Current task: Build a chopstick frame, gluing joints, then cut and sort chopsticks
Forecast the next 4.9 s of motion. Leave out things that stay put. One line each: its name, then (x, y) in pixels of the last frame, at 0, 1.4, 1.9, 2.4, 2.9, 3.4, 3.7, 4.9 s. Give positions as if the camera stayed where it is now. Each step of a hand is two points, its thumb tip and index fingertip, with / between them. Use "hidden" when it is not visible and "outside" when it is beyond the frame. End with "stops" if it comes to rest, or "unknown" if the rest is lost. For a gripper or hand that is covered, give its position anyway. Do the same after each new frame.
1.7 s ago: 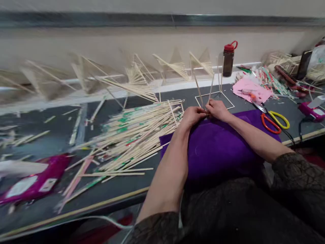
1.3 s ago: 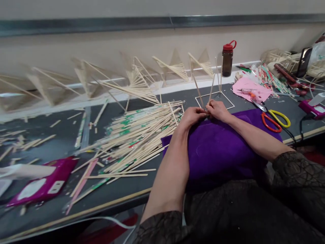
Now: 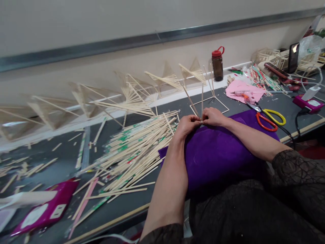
right hand: (202, 122)/(203, 122) (207, 119)/(203, 119) (207, 120)/(203, 121) (206, 120)/(204, 121) (206, 120)/(204, 120) (205, 119)/(204, 119) (206, 119)/(204, 120) (226, 107)/(226, 106)

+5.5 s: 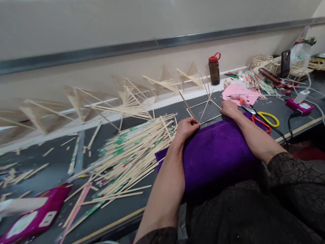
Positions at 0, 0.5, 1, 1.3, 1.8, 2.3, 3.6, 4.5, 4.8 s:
left hand: (198, 126)/(199, 126) (197, 119)/(197, 117) (199, 123)/(199, 123) (199, 125)/(200, 124) (198, 125)/(199, 124) (199, 125)/(200, 125) (199, 125)/(199, 125) (193, 121)/(195, 117) (193, 119)/(194, 116)
right hand: (224, 109)/(222, 108) (204, 115)/(201, 110) (199, 116)/(199, 119) (197, 115)/(198, 119) (196, 114)/(196, 118) (197, 114)/(197, 118) (198, 114)/(200, 120) (201, 115)/(198, 117) (204, 115)/(201, 115)

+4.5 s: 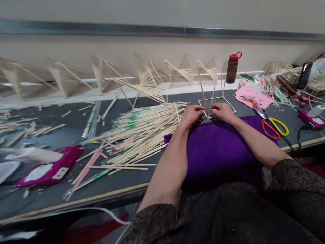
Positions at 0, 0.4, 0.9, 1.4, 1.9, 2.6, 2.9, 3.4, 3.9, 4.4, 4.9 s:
left hand: (204, 114)/(206, 111) (204, 111)/(205, 109) (202, 105)/(201, 112) (204, 117)/(205, 118) unknown
right hand: (212, 110)/(209, 111) (215, 111)/(211, 110) (219, 112)/(217, 114) (216, 119)/(215, 119) (230, 108)/(229, 107) (265, 63)/(268, 72) (241, 95)/(239, 95) (236, 112)/(234, 111) (236, 112)/(233, 111) (235, 112)/(233, 111) (231, 110)/(229, 109)

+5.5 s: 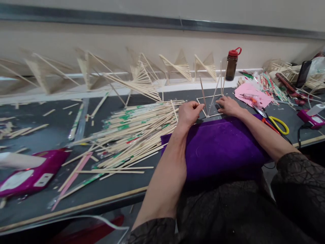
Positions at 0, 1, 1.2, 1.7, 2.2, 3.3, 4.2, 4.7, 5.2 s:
left hand: (203, 105)/(201, 111) (205, 107)/(204, 112) (204, 109)/(203, 112) (208, 116)/(207, 115) (207, 116)/(207, 116) (207, 114)/(205, 117) (221, 113)/(221, 114) (211, 104)/(206, 108) (170, 81)/(177, 92)
right hand: (219, 110)/(216, 103) (232, 91)/(229, 90) (224, 97)/(223, 97) (232, 83)/(233, 82) (248, 45)/(247, 46) (243, 70)/(244, 83) (210, 122)/(201, 100) (207, 137)/(198, 121) (273, 78)/(250, 67)

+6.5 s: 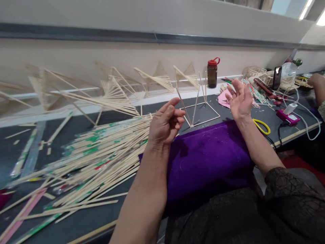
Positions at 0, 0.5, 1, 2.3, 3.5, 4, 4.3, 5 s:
left hand: (176, 103)/(179, 100) (196, 114)/(208, 117) (195, 113)/(204, 118) (202, 116)/(208, 114) (210, 118)/(211, 112) (219, 136)/(224, 136) (223, 138)/(229, 138) (214, 173)/(216, 164)
right hand: (248, 83)/(232, 76) (202, 115)/(202, 119) (198, 121)/(198, 122) (201, 121)/(202, 122) (205, 118)/(206, 119) (213, 104)/(216, 110) (212, 106)/(215, 112) (208, 115)/(205, 116)

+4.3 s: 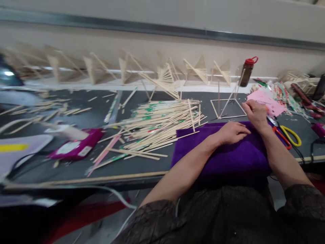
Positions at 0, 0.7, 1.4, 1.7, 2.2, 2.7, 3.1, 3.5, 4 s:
pair of wooden chopsticks: (139, 154) (139, 154) (154, 157) (158, 154) (141, 144) (212, 114) (221, 114) stops
left hand: (246, 135)/(252, 137) (234, 163)/(236, 156) (148, 160)/(155, 154) (149, 156)/(157, 151) (140, 146)/(148, 143) (216, 108)/(213, 108) (225, 111)/(222, 111) (225, 115)/(223, 114) (224, 119)/(222, 118)
right hand: (243, 103)/(244, 109) (237, 111)/(234, 110) (229, 122)/(228, 119) (229, 121)/(228, 120) (228, 123)/(227, 124) (228, 118)/(226, 120) (224, 122)/(223, 121) (219, 127)/(219, 131) (218, 128)/(218, 131)

